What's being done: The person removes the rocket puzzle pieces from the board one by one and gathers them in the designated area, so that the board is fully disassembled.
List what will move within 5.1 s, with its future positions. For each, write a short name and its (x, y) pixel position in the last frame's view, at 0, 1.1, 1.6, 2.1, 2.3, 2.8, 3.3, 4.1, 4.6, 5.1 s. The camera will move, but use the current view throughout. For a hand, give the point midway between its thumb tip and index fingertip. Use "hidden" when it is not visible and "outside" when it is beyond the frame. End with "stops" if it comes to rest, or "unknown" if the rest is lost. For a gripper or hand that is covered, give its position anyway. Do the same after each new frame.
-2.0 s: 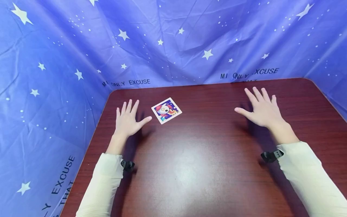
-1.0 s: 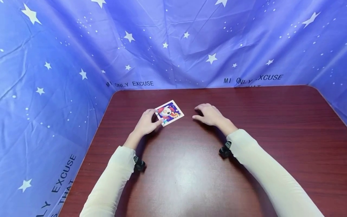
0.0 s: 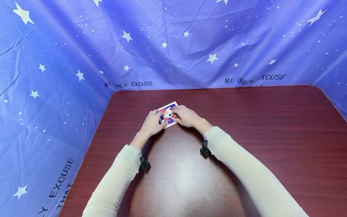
square wooden puzzle board: (170, 115) (192, 130) (198, 141) (196, 141) (196, 141) (196, 140) (198, 141) stops
red, white and purple jigsaw piece: (168, 109) (192, 123) (197, 133) stops
left hand: (167, 119) (188, 133) (193, 145) (193, 145) (193, 144) (193, 144) (194, 144) (193, 142) (197, 144) (202, 151)
right hand: (175, 116) (199, 135) (205, 147) (204, 148) (204, 147) (204, 147) (205, 147) (206, 145) (210, 138) (210, 136)

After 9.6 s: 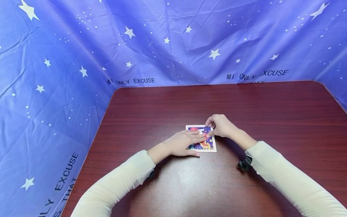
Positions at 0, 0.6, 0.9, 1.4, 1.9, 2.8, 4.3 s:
purple corner jigsaw piece: (208, 130) (208, 129) (207, 129) (207, 129) (209, 129) (218, 130) (243, 131)
right hand: (210, 132) (211, 130) (211, 129) (209, 128) (212, 127) (223, 129) (246, 129)

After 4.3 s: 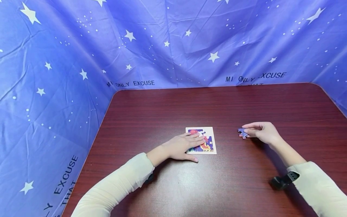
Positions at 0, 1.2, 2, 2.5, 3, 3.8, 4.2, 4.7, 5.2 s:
purple corner jigsaw piece: (243, 133) (250, 130) stops
right hand: (246, 130) (255, 127) (256, 125) (257, 126) (258, 126) (258, 127) (258, 126) (247, 124) (226, 124)

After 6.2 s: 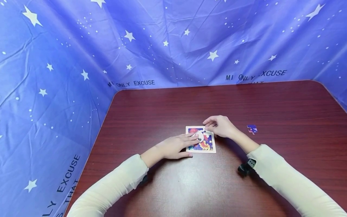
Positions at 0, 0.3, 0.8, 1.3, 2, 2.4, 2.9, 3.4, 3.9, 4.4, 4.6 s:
red, white and purple jigsaw piece: (200, 131) (200, 131) (200, 131) (199, 131) (199, 130) (198, 130) (198, 130) (206, 130) (218, 131) (228, 130) (231, 130)
right hand: (208, 127) (206, 127) (204, 128) (204, 129) (204, 129) (203, 128) (204, 128) (212, 128) (222, 128) (233, 128) (236, 127)

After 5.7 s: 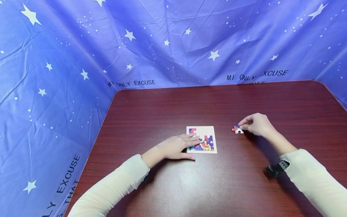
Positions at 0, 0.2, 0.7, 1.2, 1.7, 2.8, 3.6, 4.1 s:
right hand: (243, 127) (243, 127) (244, 127) (242, 125) (228, 125) (202, 129) (196, 129) (194, 130)

